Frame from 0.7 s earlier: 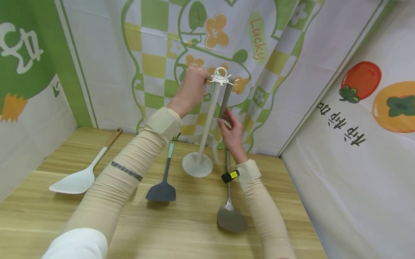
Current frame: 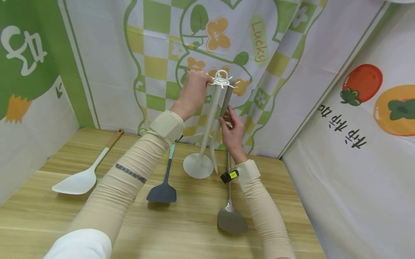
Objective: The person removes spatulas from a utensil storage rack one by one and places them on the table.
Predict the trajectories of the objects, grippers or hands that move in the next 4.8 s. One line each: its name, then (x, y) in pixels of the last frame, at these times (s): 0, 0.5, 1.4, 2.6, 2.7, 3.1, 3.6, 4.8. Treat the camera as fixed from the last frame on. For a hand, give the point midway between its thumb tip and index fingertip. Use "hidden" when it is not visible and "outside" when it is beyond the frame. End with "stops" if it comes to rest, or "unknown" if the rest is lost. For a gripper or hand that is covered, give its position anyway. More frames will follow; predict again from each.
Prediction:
beige spatula with gray-brown handle: (218, 127) (218, 128) (227, 125) (234, 129) (235, 129) (237, 133) (241, 136) (247, 145)
right hand: (218, 112) (219, 111) (226, 110) (232, 115) (233, 116) (236, 118) (238, 120) (245, 127)

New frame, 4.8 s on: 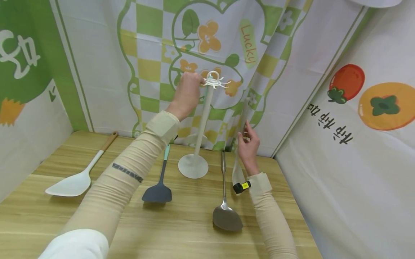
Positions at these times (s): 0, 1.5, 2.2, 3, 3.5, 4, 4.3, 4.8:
beige spatula with gray-brown handle: (240, 144) (248, 164) (249, 173) (249, 180) (249, 183) (248, 186) stops
right hand: (237, 127) (242, 142) (242, 149) (242, 157) (242, 161) (239, 163) (239, 165) (239, 168)

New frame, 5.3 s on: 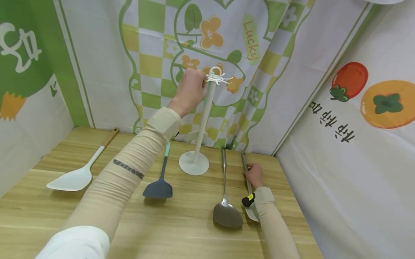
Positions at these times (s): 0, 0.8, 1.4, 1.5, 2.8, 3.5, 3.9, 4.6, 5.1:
beige spatula with gray-brown handle: (248, 185) (248, 185) (249, 185) (249, 184) (240, 201) stops
white spatula with mint handle: (204, 127) (204, 127) (204, 127) (204, 127) (204, 127) (208, 116) (209, 114) (215, 114) (217, 117)
right hand: (239, 167) (240, 162) (239, 158) (238, 156) (216, 110) (213, 102) (214, 102) (220, 100) (222, 102)

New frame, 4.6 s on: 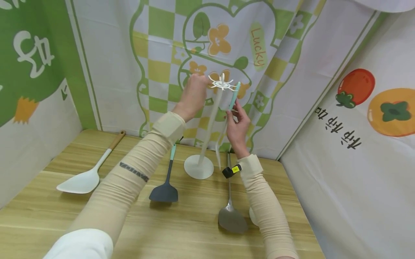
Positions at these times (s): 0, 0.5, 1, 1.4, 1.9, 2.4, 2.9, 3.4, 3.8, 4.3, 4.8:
white spatula with mint handle: (226, 122) (229, 125) (232, 130) (236, 132) (242, 136) (249, 142) (254, 145) (259, 147) (263, 150) (270, 153) (274, 158)
right hand: (226, 105) (229, 107) (231, 111) (234, 114) (240, 118) (246, 122) (251, 124) (256, 126) (260, 128) (265, 132) (268, 136)

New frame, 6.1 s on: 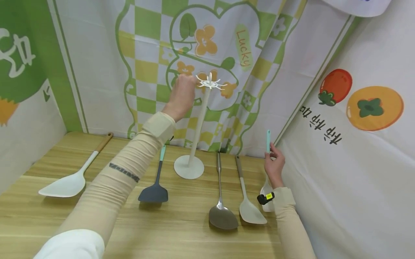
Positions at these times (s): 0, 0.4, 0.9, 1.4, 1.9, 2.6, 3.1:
white spatula with mint handle: (268, 169) (268, 173) (267, 178) (265, 182) (264, 183) (263, 185) hidden
right hand: (262, 147) (261, 151) (259, 156) (257, 160) (257, 163) (254, 168) unknown

